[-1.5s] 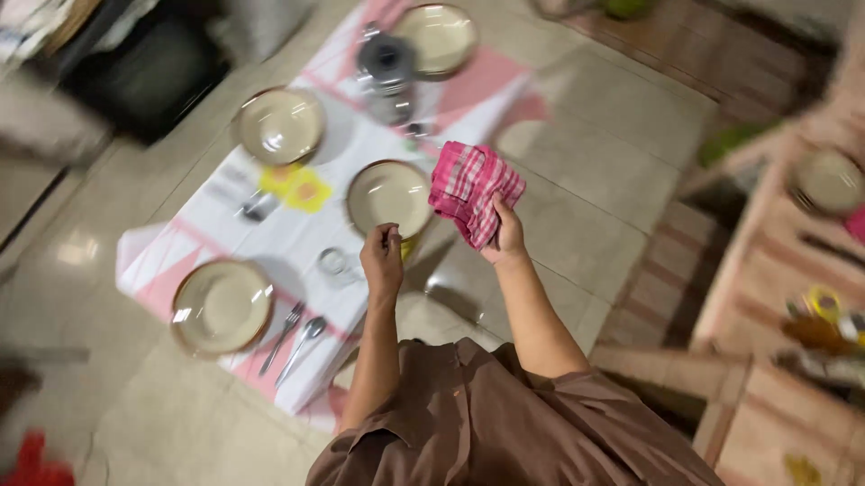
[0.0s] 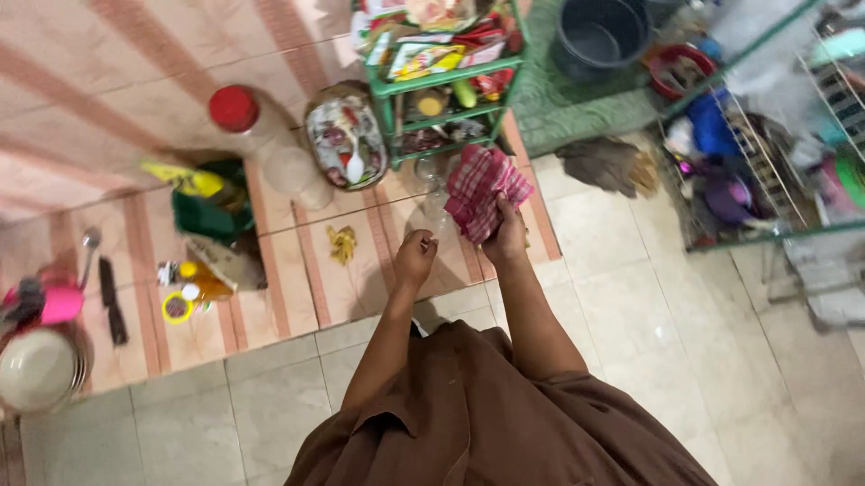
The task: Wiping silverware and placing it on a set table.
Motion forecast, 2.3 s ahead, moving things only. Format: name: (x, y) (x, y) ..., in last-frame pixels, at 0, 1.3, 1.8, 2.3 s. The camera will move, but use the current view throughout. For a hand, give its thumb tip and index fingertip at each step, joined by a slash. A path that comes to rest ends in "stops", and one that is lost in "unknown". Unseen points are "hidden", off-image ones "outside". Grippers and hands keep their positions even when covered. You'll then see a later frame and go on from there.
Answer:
pink checkered cloth: (484, 189) (502, 151) (352, 261) (256, 466)
clear glass mug: (428, 219) (412, 211) (365, 300) outside
left hand: (435, 241)/(431, 235) (413, 224)/(416, 226) (355, 314)/(368, 319) outside
right hand: (501, 195)/(492, 184) (512, 156)/(509, 142) (367, 270)/(359, 258) (268, 470)/(249, 464)

